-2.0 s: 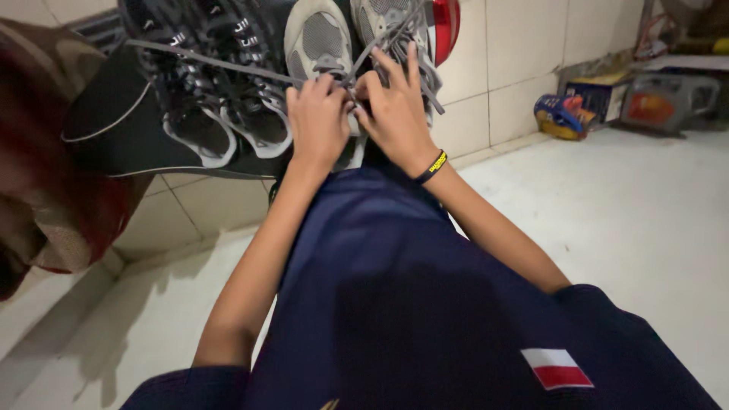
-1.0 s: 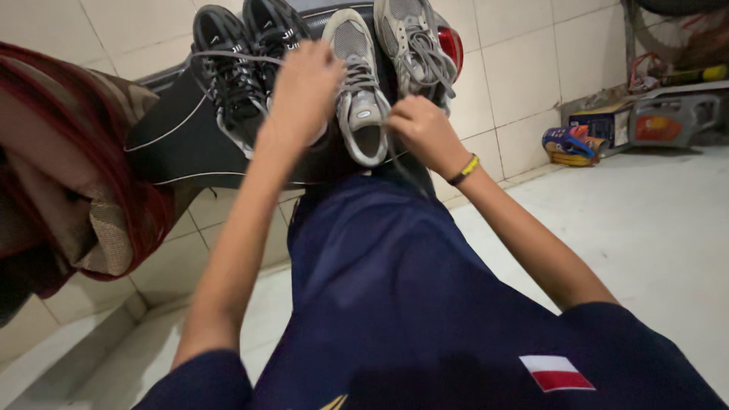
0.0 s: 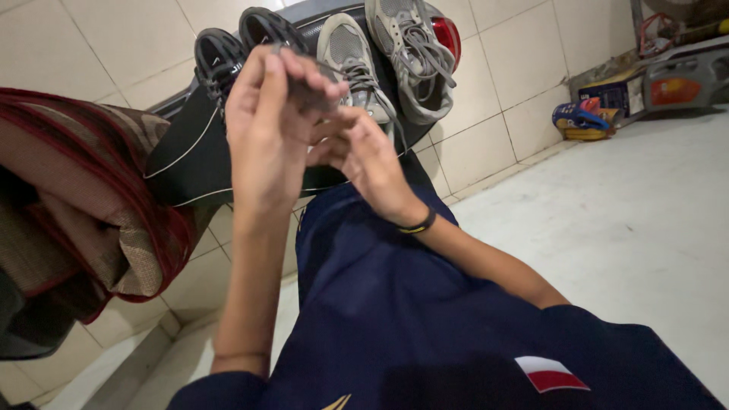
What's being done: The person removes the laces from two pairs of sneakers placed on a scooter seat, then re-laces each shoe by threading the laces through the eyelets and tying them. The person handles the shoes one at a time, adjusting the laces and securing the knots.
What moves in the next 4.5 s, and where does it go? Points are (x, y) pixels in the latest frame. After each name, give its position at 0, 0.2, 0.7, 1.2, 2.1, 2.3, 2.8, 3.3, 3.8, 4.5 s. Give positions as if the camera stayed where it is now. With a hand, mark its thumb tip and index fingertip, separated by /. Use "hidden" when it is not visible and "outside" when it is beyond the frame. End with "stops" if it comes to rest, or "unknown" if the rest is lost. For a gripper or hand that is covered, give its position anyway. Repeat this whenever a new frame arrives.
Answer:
grey shoelace: (342, 80) (322, 84) (314, 106) (326, 108) (347, 98) (350, 99) (352, 99) (447, 94) (474, 135) (383, 90)
grey sneaker: (355, 77) (355, 77) (355, 77) (353, 87) (353, 87) (355, 89) (355, 95) (360, 98) (397, 130) (374, 94)
left hand: (272, 58)/(296, 85) (270, 87)/(296, 103) (266, 106)/(250, 88) (336, 133)/(337, 127) (340, 108)/(334, 105) (347, 105)/(341, 105) (346, 122)/(327, 96) (359, 106)/(350, 80) (473, 138)/(455, 131) (376, 78)/(374, 74)
right hand: (355, 129)/(328, 111) (361, 124)/(342, 102) (339, 151)/(332, 144) (359, 128)/(359, 122) (357, 114)/(356, 99) (357, 114)/(356, 102) (372, 123)/(372, 115) (609, 100)/(603, 100) (484, 135)/(479, 132) (382, 128)/(388, 118)

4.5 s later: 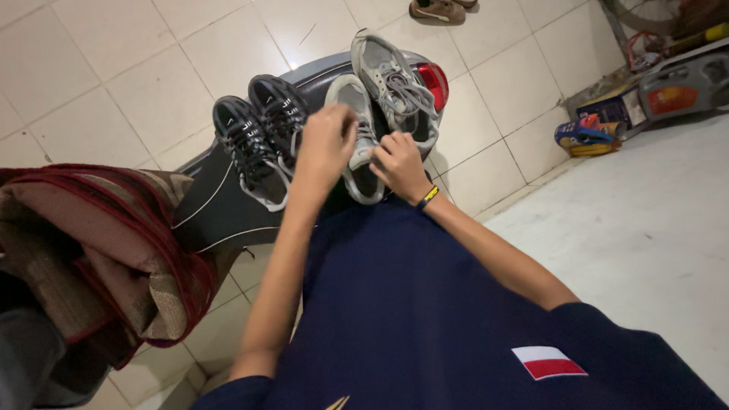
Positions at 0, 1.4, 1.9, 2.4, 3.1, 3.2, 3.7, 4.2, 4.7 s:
grey shoelace: (364, 132) (363, 130) (384, 142) (364, 134) (378, 132) (387, 128) (391, 145) (355, 128) (352, 130)
left hand: (354, 124)/(351, 121) (341, 127)/(338, 122) (364, 178)/(353, 141) (351, 157)/(361, 136) (349, 163)/(357, 140) (350, 165)/(351, 139) (351, 166)/(347, 140) stops
right hand: (372, 165)/(375, 156) (391, 129)/(395, 128) (548, 147)/(541, 162) (379, 136)/(377, 134) (420, 120)/(415, 130) (475, 103)/(464, 119) (464, 82)/(461, 79) (364, 139)/(367, 136) (355, 140)/(358, 136)

